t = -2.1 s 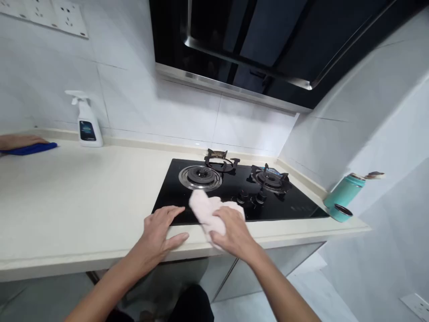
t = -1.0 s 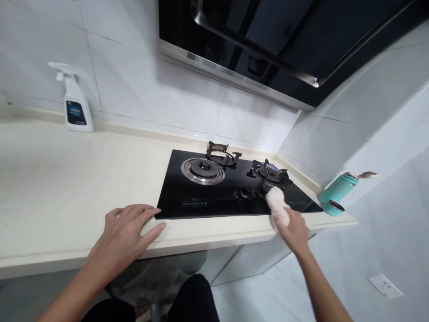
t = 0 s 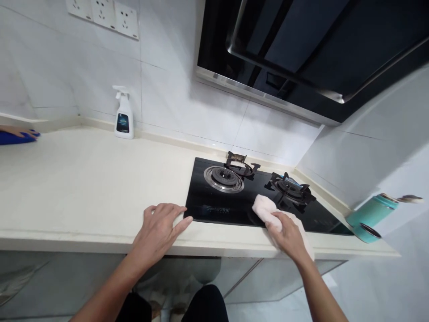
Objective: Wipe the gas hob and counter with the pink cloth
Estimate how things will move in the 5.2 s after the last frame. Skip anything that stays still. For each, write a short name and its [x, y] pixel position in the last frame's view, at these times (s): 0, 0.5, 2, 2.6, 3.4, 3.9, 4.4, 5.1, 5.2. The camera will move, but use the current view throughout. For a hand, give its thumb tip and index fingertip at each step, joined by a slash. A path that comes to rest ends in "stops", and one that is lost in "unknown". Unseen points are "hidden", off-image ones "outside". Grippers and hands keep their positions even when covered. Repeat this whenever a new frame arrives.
pink cloth: [275, 220] [230, 184] [276, 235] [215, 212] [298, 231] [292, 234] [181, 248] [64, 273] [64, 260]
left hand: [189, 219]/[187, 214] [189, 220]/[185, 215] [178, 207]/[181, 206] [180, 208]/[179, 201] [168, 203]/[173, 205] [173, 206]/[176, 206] [146, 229]/[155, 219] [91, 278]/[80, 251] [83, 261]/[71, 241]
right hand: [270, 223]/[270, 217] [236, 190]/[235, 183] [282, 234]/[283, 233] [204, 215]/[205, 206] [306, 236]/[303, 232] [286, 237]/[289, 235] [163, 262]/[175, 239] [59, 305]/[72, 260] [58, 297]/[70, 248]

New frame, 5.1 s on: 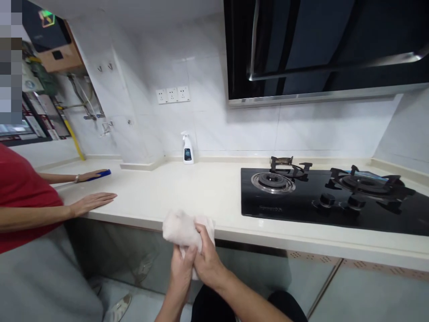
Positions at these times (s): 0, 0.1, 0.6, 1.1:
pink cloth: [186, 233] [186, 225] [226, 224] [227, 229]
left hand: [197, 239]/[188, 226] [192, 228]/[184, 219] [245, 247]/[239, 224] [245, 232]/[240, 214]
right hand: [190, 244]/[190, 224] [189, 239]/[188, 217] [284, 208]/[284, 204] [281, 215]/[280, 209]

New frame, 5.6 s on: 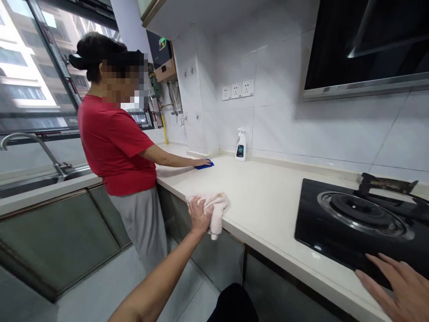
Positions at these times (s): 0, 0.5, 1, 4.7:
pink cloth: [210, 209] [290, 261] [228, 226] [288, 257]
left hand: [211, 207]/[209, 201] [298, 287]/[283, 254] [222, 222]/[229, 223] [327, 292]/[327, 276]

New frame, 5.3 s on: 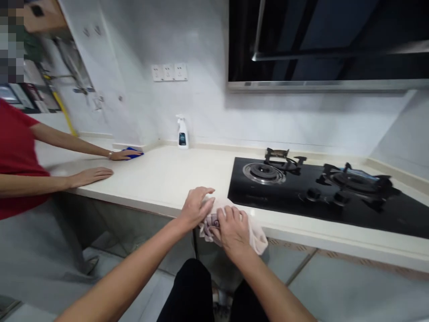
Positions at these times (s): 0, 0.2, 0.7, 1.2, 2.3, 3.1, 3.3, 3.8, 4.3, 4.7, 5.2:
pink cloth: [231, 226] [231, 224] [327, 241] [273, 231] [410, 255] [236, 221] [271, 201] [263, 203] [261, 192] [322, 218] [376, 216]
left hand: [212, 200]/[215, 194] [216, 193]/[216, 188] [220, 197]/[218, 199] [223, 197]/[219, 198] [224, 195]/[220, 199] [218, 191]/[216, 198] [217, 190]/[215, 198] [215, 190]/[217, 194] [216, 196]/[215, 194] stops
right hand: [213, 225]/[218, 211] [219, 228]/[226, 213] [328, 244]/[336, 234] [270, 227]/[274, 222] [417, 236]/[407, 246] [233, 197]/[237, 197] [274, 182]/[274, 179] [249, 192]/[253, 188] [252, 186]/[253, 182] [312, 207]/[312, 207] [363, 199]/[362, 201]

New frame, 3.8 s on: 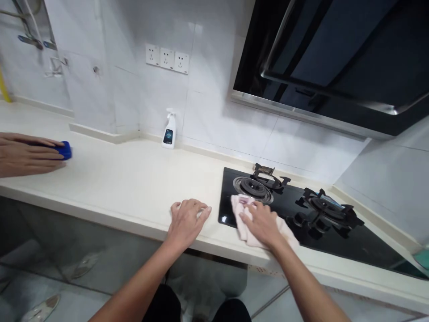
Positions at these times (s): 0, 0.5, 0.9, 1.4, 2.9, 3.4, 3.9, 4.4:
pink cloth: [255, 224] [254, 211] [308, 245] [347, 243] [301, 220] [296, 232] [272, 189] [267, 203]
right hand: [242, 211]/[244, 205] [245, 204]/[245, 199] [301, 232]/[299, 231] [339, 227]/[336, 227] [295, 213]/[298, 206] [293, 236]/[297, 224] [282, 190]/[281, 177] [258, 203]/[255, 200]

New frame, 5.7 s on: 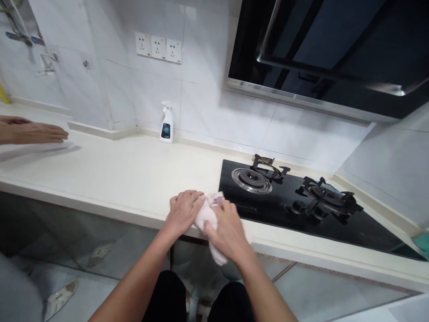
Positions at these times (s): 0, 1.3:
pink cloth: [216, 224] [215, 197]
right hand: [207, 222]/[208, 214] [211, 186]/[211, 185]

